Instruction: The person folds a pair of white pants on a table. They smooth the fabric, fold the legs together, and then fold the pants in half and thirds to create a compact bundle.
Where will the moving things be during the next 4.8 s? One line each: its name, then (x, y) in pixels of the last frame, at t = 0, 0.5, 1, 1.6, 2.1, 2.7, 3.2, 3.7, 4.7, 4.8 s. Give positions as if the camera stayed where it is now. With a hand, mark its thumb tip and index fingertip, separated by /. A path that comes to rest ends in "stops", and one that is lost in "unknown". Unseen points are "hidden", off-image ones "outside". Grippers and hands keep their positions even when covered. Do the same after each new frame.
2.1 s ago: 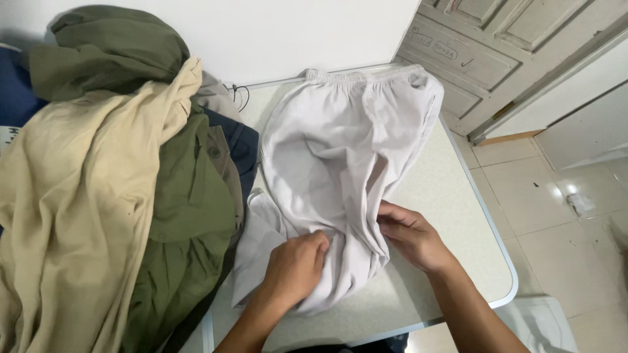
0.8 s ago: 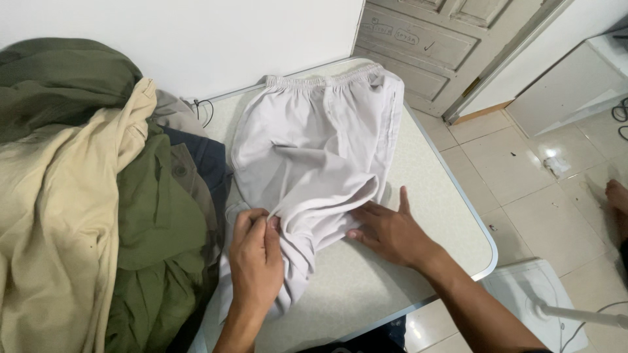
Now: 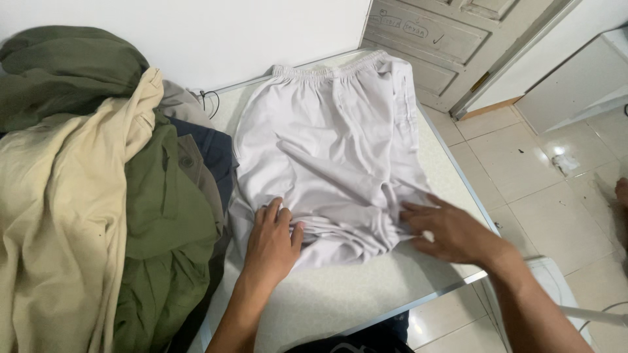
white pants: (329, 167) (344, 166) (356, 159) (350, 186) (355, 189) (354, 189) (358, 201) (344, 192) (328, 160) (331, 162)
left hand: (302, 225)/(288, 213) (309, 223)/(310, 198) (219, 209)/(225, 190) (320, 283)/(314, 241) (319, 268)/(323, 242) (291, 254)/(295, 231) (311, 207)/(310, 178) (304, 124)/(304, 103) (293, 113)/(275, 87) (291, 109)/(271, 84)
right hand: (407, 246)/(396, 230) (418, 240)/(405, 207) (536, 185)/(537, 171) (402, 266)/(407, 236) (449, 267)/(432, 250) (443, 246)/(439, 224) (402, 332)/(399, 332) (392, 147)/(393, 122) (333, 91)/(332, 67) (326, 94)/(325, 66)

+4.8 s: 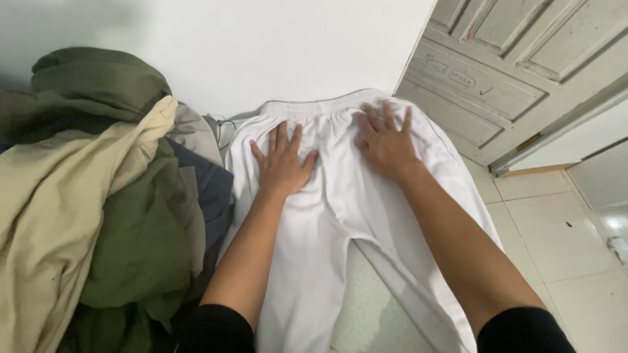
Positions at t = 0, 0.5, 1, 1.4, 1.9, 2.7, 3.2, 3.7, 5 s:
white pants: (348, 216) (353, 218) (368, 229) (365, 230) (367, 235) (372, 244) (364, 247) stops
left hand: (314, 154)/(297, 126) (306, 150)/(290, 124) (369, 205)/(368, 181) (367, 217)/(366, 182) (363, 212)/(364, 180) (359, 204)/(363, 180) (435, 294)/(441, 254) (433, 329)/(445, 277) outside
right hand: (353, 144)/(356, 115) (385, 211)/(398, 179) (378, 220)/(386, 188) (394, 258)/(400, 221) outside/(511, 341) outside outside/(472, 350) (466, 350)/(476, 297) (449, 352)/(438, 299)

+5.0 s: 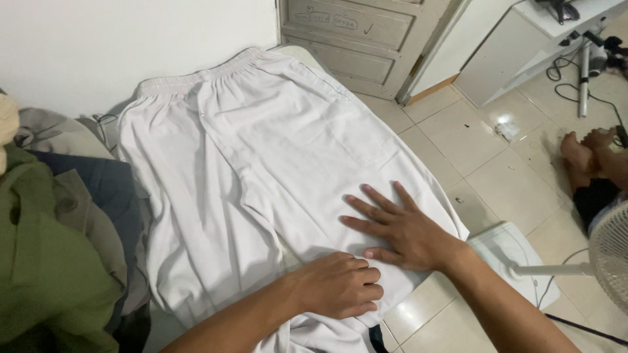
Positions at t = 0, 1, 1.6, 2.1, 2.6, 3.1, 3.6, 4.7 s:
white pants: (275, 186) (266, 184) (269, 194) (264, 194) (257, 194) (269, 188) (250, 191) (262, 203)
left hand: (373, 310)/(364, 299) (360, 271)/(347, 256) (360, 271)/(347, 256) (199, 337)/outside outside/(213, 307) outside outside (191, 340)/(182, 332)
right hand: (367, 247)/(350, 209) (405, 213)/(405, 176) (380, 246)/(373, 211) (298, 318)/(313, 297) outside/(258, 332) (293, 272)/(288, 262) outside (279, 331)/(286, 322)

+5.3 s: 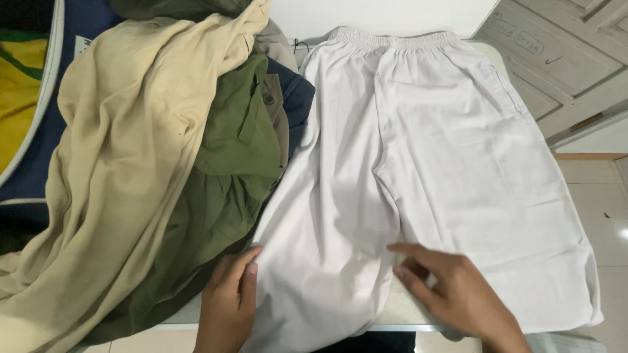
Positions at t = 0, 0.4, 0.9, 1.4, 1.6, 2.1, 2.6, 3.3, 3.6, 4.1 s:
white pants: (402, 176) (400, 172) (396, 160) (398, 162) (400, 161) (396, 160) (398, 155) (392, 161) (390, 156) (390, 166)
left hand: (254, 266)/(257, 249) (316, 217)/(321, 199) (341, 91)/(347, 69) (322, 94)/(330, 80) (309, 83)/(312, 73) (335, 128)/(323, 95) (403, 108)/(394, 79) (382, 114)/(382, 83) (377, 109)/(374, 78) (411, 127)/(407, 96)
right hand: (397, 273)/(388, 245) (393, 123)/(392, 95) (374, 127)/(373, 91) (388, 123)/(385, 93) (389, 122)/(385, 93) (380, 124)/(384, 92) (424, 91)/(430, 66) (439, 78)/(444, 66) (424, 77)/(441, 46) (494, 143)/(535, 115)

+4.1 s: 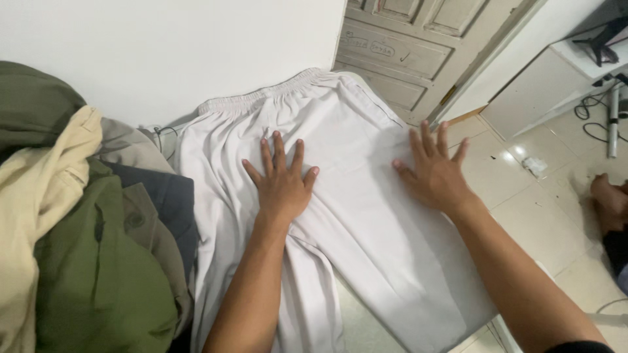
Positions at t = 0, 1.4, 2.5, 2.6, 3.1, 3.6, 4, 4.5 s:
white pants: (314, 211) (326, 217) (336, 215) (343, 214) stops
left hand: (316, 170)/(299, 142) (385, 213)/(378, 176) outside/(420, 260) outside/(419, 261) (432, 321)/(402, 245) (434, 324)/(398, 246) (434, 325)/(400, 244) (429, 319)/(396, 241)
right hand: (389, 161)/(409, 123) (458, 293)/(451, 247) (486, 295)/(480, 251) (450, 320)/(436, 276) (432, 309)/(419, 262) (438, 271)/(423, 233) (429, 258)/(414, 222) (438, 202)/(432, 171)

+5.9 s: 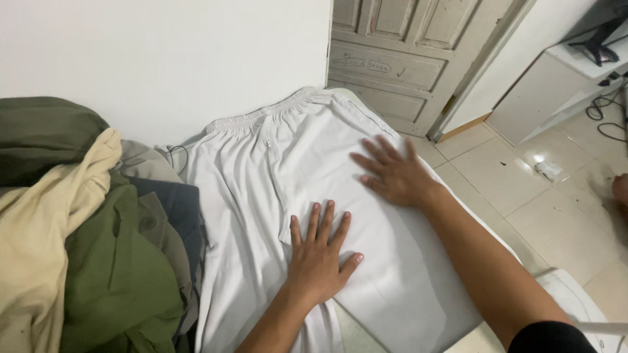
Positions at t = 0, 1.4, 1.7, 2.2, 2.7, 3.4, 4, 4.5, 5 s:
white pants: (314, 221) (318, 204) (321, 202) (306, 216) (310, 221) (321, 232) (346, 240) (371, 233) (336, 243)
left hand: (360, 256)/(345, 215) (311, 112)/(303, 97) (347, 138)/(345, 126) (238, 114)/(234, 110) (197, 144)/(187, 136) (218, 106)/(225, 107) (276, 102)/(287, 102) (300, 159)/(300, 135) (236, 174)/(235, 151)
right hand: (359, 180)/(352, 153) (362, 166)/(374, 135) (362, 167)/(375, 135) (363, 166)/(377, 134) (322, 200)/(319, 170) (236, 344)/(231, 330) (324, 349)/(338, 352) (448, 309)/(446, 264) outside/(431, 315)

